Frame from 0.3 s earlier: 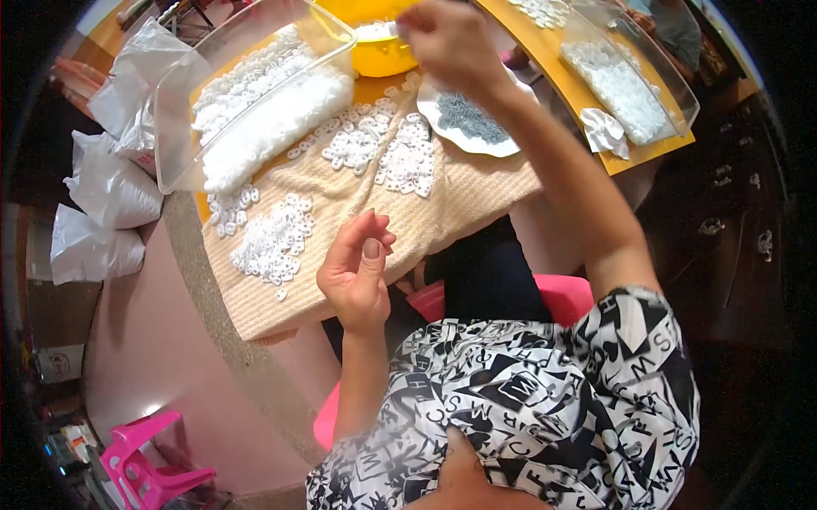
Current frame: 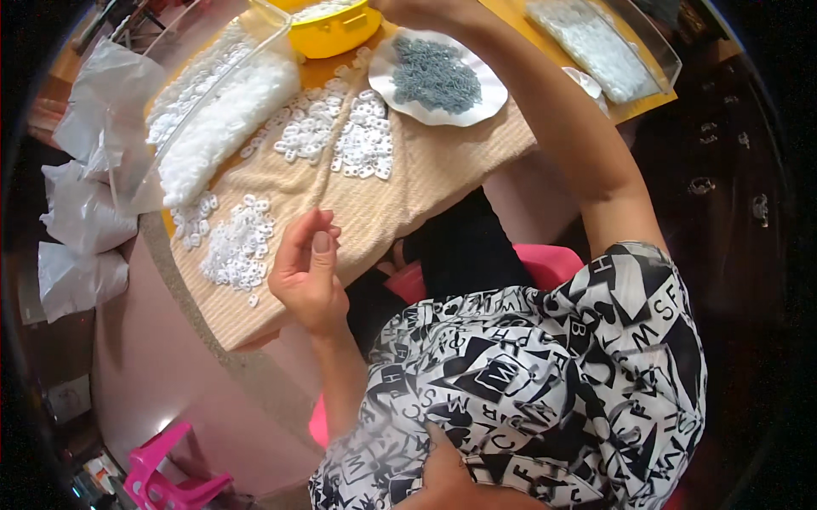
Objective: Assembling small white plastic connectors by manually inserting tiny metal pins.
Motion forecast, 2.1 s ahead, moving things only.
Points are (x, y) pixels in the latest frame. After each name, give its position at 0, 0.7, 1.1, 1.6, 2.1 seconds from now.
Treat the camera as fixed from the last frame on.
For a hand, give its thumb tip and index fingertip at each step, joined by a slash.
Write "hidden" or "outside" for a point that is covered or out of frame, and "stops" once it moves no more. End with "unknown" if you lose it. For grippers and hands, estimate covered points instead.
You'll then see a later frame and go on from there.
small white plastic connector: hidden hidden hidden (286, 149) (290, 166)
left hand: (324, 235)/(312, 213) (319, 229)/(311, 212) (287, 203)/(279, 196) (284, 143)/(281, 130) (294, 171)/(301, 148)
right hand: outside (436, 72)/(432, 69) (436, 72)/(424, 67) (444, 81)/(431, 78) (435, 79)/(432, 78)

